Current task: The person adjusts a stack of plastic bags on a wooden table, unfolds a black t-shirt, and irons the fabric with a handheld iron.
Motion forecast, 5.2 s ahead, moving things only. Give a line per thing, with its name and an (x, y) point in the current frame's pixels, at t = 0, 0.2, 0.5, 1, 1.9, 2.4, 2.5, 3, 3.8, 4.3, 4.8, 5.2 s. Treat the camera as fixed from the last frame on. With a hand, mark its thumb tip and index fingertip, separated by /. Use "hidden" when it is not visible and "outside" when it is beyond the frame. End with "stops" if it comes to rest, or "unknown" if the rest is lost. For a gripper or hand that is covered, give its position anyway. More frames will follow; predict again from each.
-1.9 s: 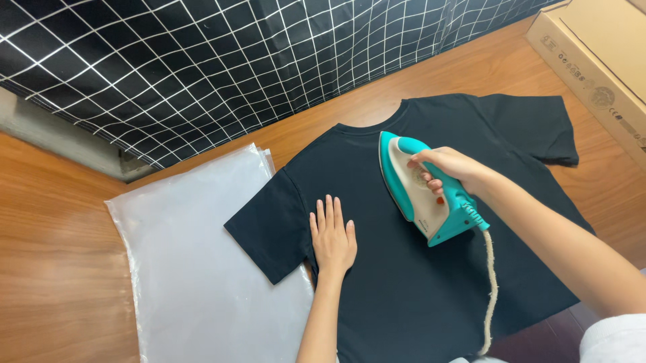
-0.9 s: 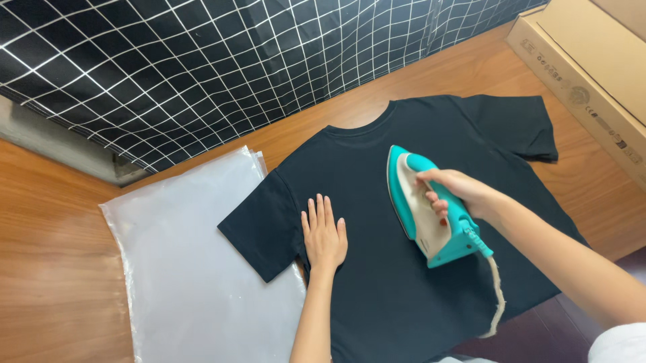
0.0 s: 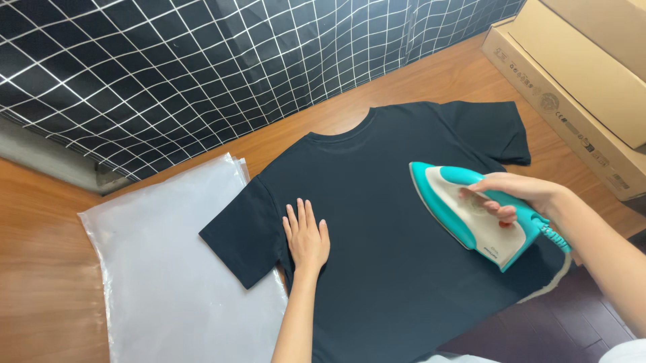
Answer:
teal and white iron: (478, 213) (449, 198) (436, 158) (432, 164) (409, 152) (434, 171) (432, 183) (372, 245) (324, 264) (419, 252) (515, 217) (496, 232)
left hand: (321, 222)/(306, 202) (328, 213)/(315, 194) (330, 211)/(318, 191) (329, 211)/(318, 193) (330, 211)/(317, 192) (313, 208)/(303, 191) (290, 213)/(282, 193) (255, 240)/(253, 222) (267, 233)/(260, 214) (324, 236)/(303, 220) stops
right hand: (467, 187)/(462, 202) (437, 175)/(444, 190) (426, 124)/(422, 136) (426, 130)/(424, 143) (403, 117)/(402, 127) (432, 134)/(426, 146) (428, 147)/(424, 159) (359, 219)/(362, 225) (301, 244)/(309, 253) (407, 226)/(414, 238) (511, 186)/(498, 198) (495, 197)/(486, 209)

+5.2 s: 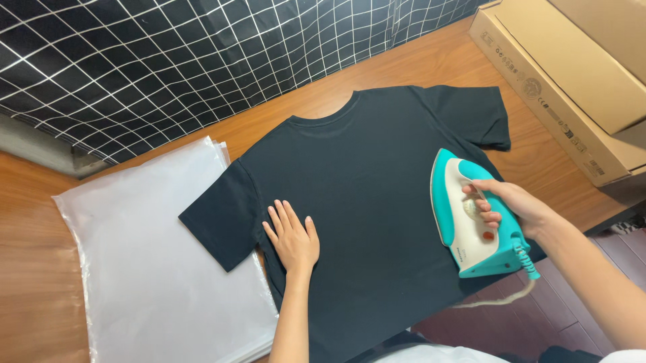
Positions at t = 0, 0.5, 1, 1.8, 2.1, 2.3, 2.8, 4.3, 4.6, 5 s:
teal and white iron: (472, 216) (464, 218) (455, 179) (416, 132) (419, 148) (409, 175) (353, 223) (286, 187) (283, 193) (297, 209)
left hand: (307, 219)/(284, 202) (307, 219)/(285, 203) (308, 218)/(285, 202) (310, 217)/(288, 202) (310, 218)/(289, 203) (307, 217)/(288, 203) (240, 216)/(238, 200) (234, 223)/(229, 205) stops
right hand: (473, 181)/(463, 193) (465, 183)/(461, 195) (452, 144)/(445, 156) (411, 94)/(408, 106) (416, 107)/(413, 119) (403, 140)/(401, 151) (338, 194)/(342, 201) (267, 159)/(273, 165) (265, 172)/(271, 179) (282, 178)/(288, 186)

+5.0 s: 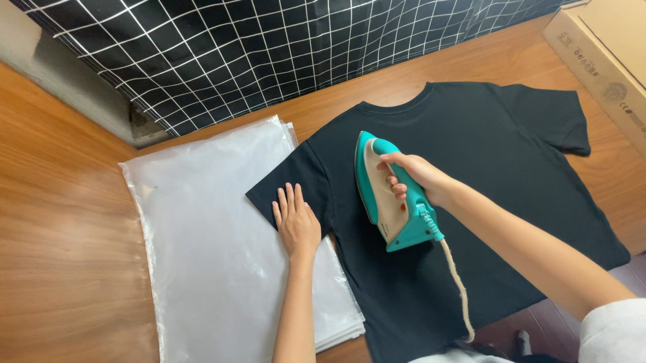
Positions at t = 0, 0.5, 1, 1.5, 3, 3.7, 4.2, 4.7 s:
teal and white iron: (391, 193) (378, 243) (444, 231) (570, 204) (578, 174) (639, 127) (611, 120) (587, 107)
left hand: (304, 205)/(297, 186) (305, 205)/(299, 187) (378, 207)/(362, 188) (384, 205)/(364, 187) (383, 206)/(364, 189) (437, 185)/(422, 164) (527, 154)/(517, 129) (544, 144)/(524, 117)
right hand: (380, 159)/(380, 168) (362, 217)/(365, 226) (434, 204)/(434, 214) (567, 174)/(552, 188) (565, 148)/(557, 161) (639, 98)/(621, 114) (604, 93)/(590, 117) (579, 85)/(569, 107)

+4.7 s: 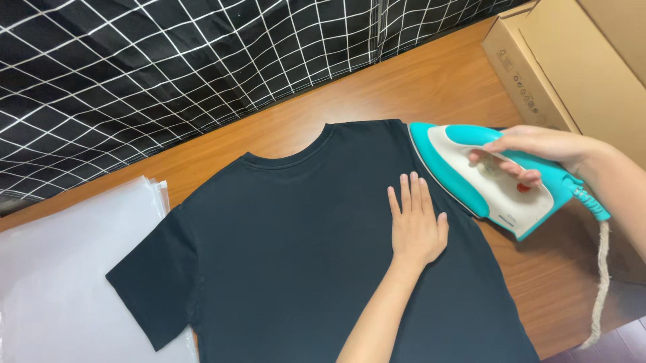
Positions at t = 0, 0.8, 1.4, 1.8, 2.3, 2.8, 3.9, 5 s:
teal and white iron: (491, 177) (524, 205) (474, 156) (501, 184) (523, 185) (540, 190) (510, 152) (481, 169)
right hand: (482, 148)/(473, 171) (521, 182)/(506, 203) (468, 122)/(458, 144) (499, 158)/(484, 177) (527, 153)/(507, 168) (550, 154)/(532, 169) (512, 114)/(501, 129) (475, 137)/(463, 157)

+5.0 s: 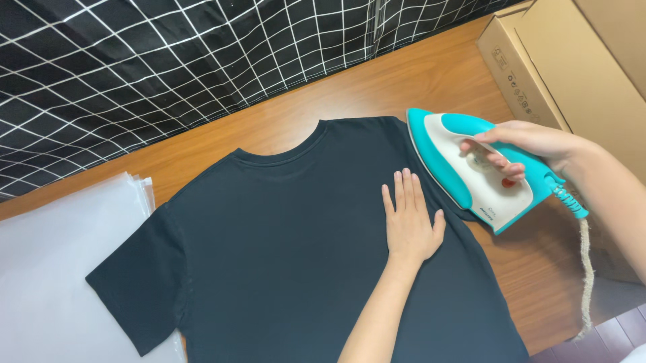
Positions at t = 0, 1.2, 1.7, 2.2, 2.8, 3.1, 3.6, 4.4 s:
teal and white iron: (478, 168) (489, 186) (514, 179) (491, 290) (388, 231) (381, 196) (464, 303) (475, 289)
left hand: (440, 211)/(415, 174) (438, 210)/(413, 174) (435, 211)/(411, 175) (357, 230)/(348, 203) (317, 241)/(300, 217) (318, 242)/(301, 216) (319, 242)/(302, 216) (323, 274)/(312, 246)
right hand: (473, 137)/(460, 157) (489, 161)/(472, 179) (523, 138)/(508, 151) (492, 253)/(469, 265) (384, 188)/(380, 198) (375, 152)/(373, 162) (460, 281)/(458, 292) (464, 261)/(497, 279)

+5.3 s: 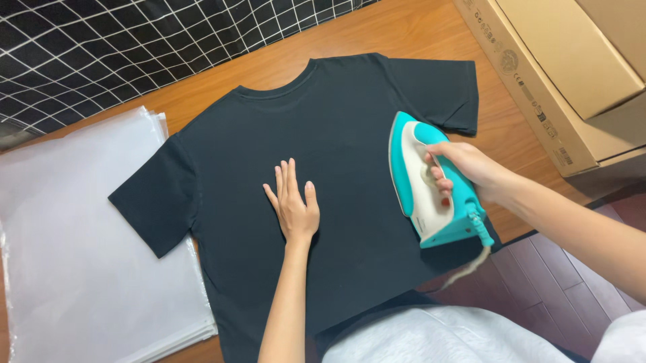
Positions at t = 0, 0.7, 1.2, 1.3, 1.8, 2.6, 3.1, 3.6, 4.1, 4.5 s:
teal and white iron: (432, 182) (397, 182) (414, 229) (402, 203) (417, 192) (406, 186) (421, 172) (448, 234) (442, 218) (389, 155)
left hand: (309, 183)/(292, 160) (303, 186)/(287, 161) (305, 184)/(294, 162) (306, 184)/(295, 162) (313, 183)/(300, 164) (318, 185)/(304, 165) (317, 184)/(303, 165) (316, 184)/(302, 165) (294, 187)/(288, 165) (257, 200)/(253, 180)
right hand: (424, 150)/(425, 160) (401, 176)/(392, 157) (436, 239)/(408, 222) (420, 207)/(397, 193) (434, 192)/(410, 176) (425, 182)/(397, 171) (441, 170)/(417, 154) (476, 246)/(447, 230) (436, 205)/(458, 209) (369, 134)/(390, 138)

